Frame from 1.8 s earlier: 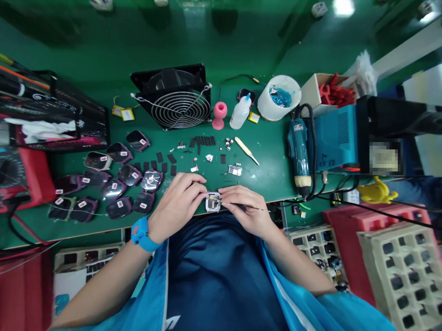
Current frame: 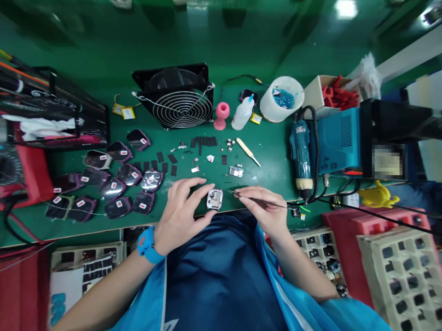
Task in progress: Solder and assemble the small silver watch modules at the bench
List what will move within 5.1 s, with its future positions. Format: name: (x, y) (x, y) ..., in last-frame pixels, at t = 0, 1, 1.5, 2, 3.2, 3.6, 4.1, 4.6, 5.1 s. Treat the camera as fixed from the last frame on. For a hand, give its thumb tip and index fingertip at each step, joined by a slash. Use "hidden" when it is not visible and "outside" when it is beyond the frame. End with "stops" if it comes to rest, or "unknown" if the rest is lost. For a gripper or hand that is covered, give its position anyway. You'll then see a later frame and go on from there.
purple and silver watch module: (215, 199) (219, 199) (218, 198) (219, 198) (241, 229) (256, 241) (255, 239) (244, 225) (241, 226)
black tweezers: (261, 200) (251, 214) (252, 216) (254, 212) (277, 213) (285, 219) (283, 218) (283, 218) (278, 217)
left hand: (211, 205)/(216, 186) (214, 203)/(209, 206) (214, 203)/(209, 207) (214, 204)/(211, 206) (238, 228)/(220, 223) (262, 250)/(234, 242) (262, 249)/(233, 240) (244, 227)/(226, 219) (240, 231)/(221, 219)
right hand: (241, 198)/(238, 199) (230, 205)/(220, 205) (231, 205)/(221, 202) (231, 203)/(223, 204) (266, 244)/(251, 229) (287, 256)/(256, 234) (273, 248)/(256, 231) (263, 231)/(256, 223) (257, 234)/(252, 225)

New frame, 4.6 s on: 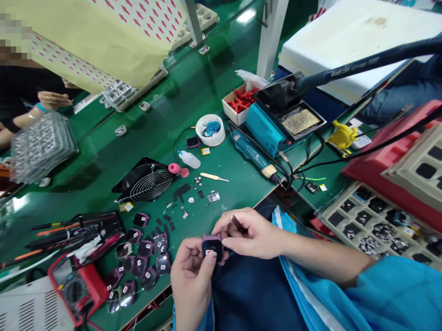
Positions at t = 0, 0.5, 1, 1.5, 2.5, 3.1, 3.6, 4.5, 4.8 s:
purple and silver watch module: (212, 247) (214, 248) (216, 249) (216, 250) (217, 250) (220, 245) (214, 246) (216, 259) (217, 262)
black tweezers: (238, 224) (238, 224) (238, 224) (238, 223) (239, 223) (241, 222) (249, 274) (258, 265) (260, 267)
left hand: (213, 249)/(208, 248) (215, 253)/(206, 249) (218, 251)/(209, 250) (217, 252)/(209, 250) (217, 250)/(210, 250) (218, 252)/(207, 231) (217, 258)/(202, 234) (215, 279)/(206, 243) (216, 283)/(206, 259)
right hand: (221, 245)/(216, 241) (225, 249)/(217, 244) (225, 250)/(222, 245) (225, 252)/(222, 248) (225, 252)/(221, 247) (221, 244)/(218, 236) (221, 260)/(216, 253) (222, 271)/(216, 264) (221, 274)/(218, 268)

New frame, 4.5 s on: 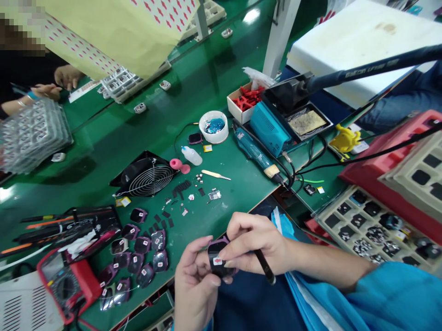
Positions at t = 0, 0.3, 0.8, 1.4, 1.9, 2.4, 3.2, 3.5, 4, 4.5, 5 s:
purple and silver watch module: (220, 257) (221, 260) (220, 262) (220, 260) (221, 243) (200, 233) (198, 241) (202, 239) (199, 243) (200, 240) (205, 235)
black tweezers: (264, 264) (266, 266) (252, 255) (254, 254) (238, 239) (227, 229) (248, 208) (233, 219) (213, 235) (210, 224) (212, 213)
left hand: (219, 277)/(209, 240) (220, 281)/(209, 257) (216, 286)/(209, 262) (220, 285)/(208, 261) (218, 252)/(212, 231) (201, 238)/(202, 235) (199, 247)/(196, 236) (199, 246)/(202, 246) (200, 246)/(202, 240) (202, 245)/(202, 239) (205, 244)/(204, 235)
right hand: (228, 269)/(220, 262) (227, 273)/(223, 266) (226, 277)/(214, 247) (226, 272)/(217, 244) (218, 248)/(214, 238) (215, 233)/(215, 232) (234, 216)/(234, 218) (222, 227)/(220, 230) (202, 243)/(197, 246) (200, 237)/(200, 239) (200, 229)/(201, 232)

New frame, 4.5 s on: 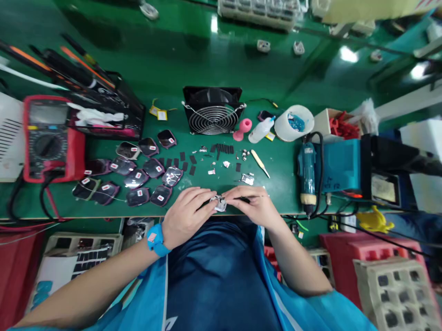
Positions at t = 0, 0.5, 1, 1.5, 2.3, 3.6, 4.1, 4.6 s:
black tweezers: (244, 198) (249, 190) (245, 193) (257, 196) (250, 214) (255, 209) (258, 210) (256, 208)
right hand: (226, 201)/(223, 203) (229, 194)/(229, 198) (231, 195)/(229, 199) (239, 197)/(237, 200) (229, 209)/(223, 209) (235, 207)/(232, 209) (237, 205)/(233, 206) (237, 204)/(233, 204)

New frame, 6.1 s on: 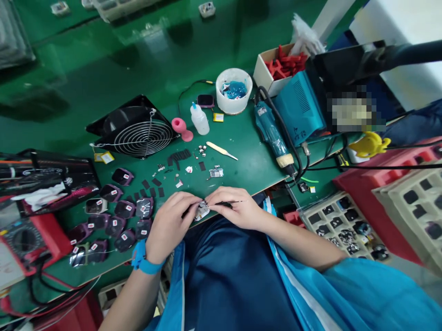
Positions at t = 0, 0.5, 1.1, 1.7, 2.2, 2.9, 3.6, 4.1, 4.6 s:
black tweezers: (226, 203) (226, 207) (224, 207) (224, 206) (224, 200) (223, 190) (224, 193) stops
left hand: (198, 204)/(203, 203) (197, 205)/(205, 203) (198, 204)/(203, 199) (197, 200)/(202, 198) (189, 206)/(194, 202) (202, 218)/(201, 211) stops
right hand: (209, 207)/(206, 212) (209, 209)/(205, 214) (209, 208)/(204, 213) (208, 208)/(205, 213) (206, 207)/(205, 210) (205, 199)/(207, 201) (205, 203)/(204, 205) stops

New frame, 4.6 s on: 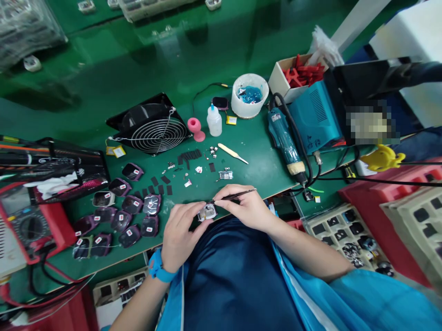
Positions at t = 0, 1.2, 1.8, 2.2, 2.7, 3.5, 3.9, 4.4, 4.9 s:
left hand: (210, 218)/(208, 206) (209, 218)/(203, 220) (209, 218)/(203, 222) (209, 218)/(203, 221) (209, 218)/(203, 220) (209, 217)/(204, 220) (209, 217)/(203, 220) (209, 217)/(207, 216) (209, 217)/(212, 206)

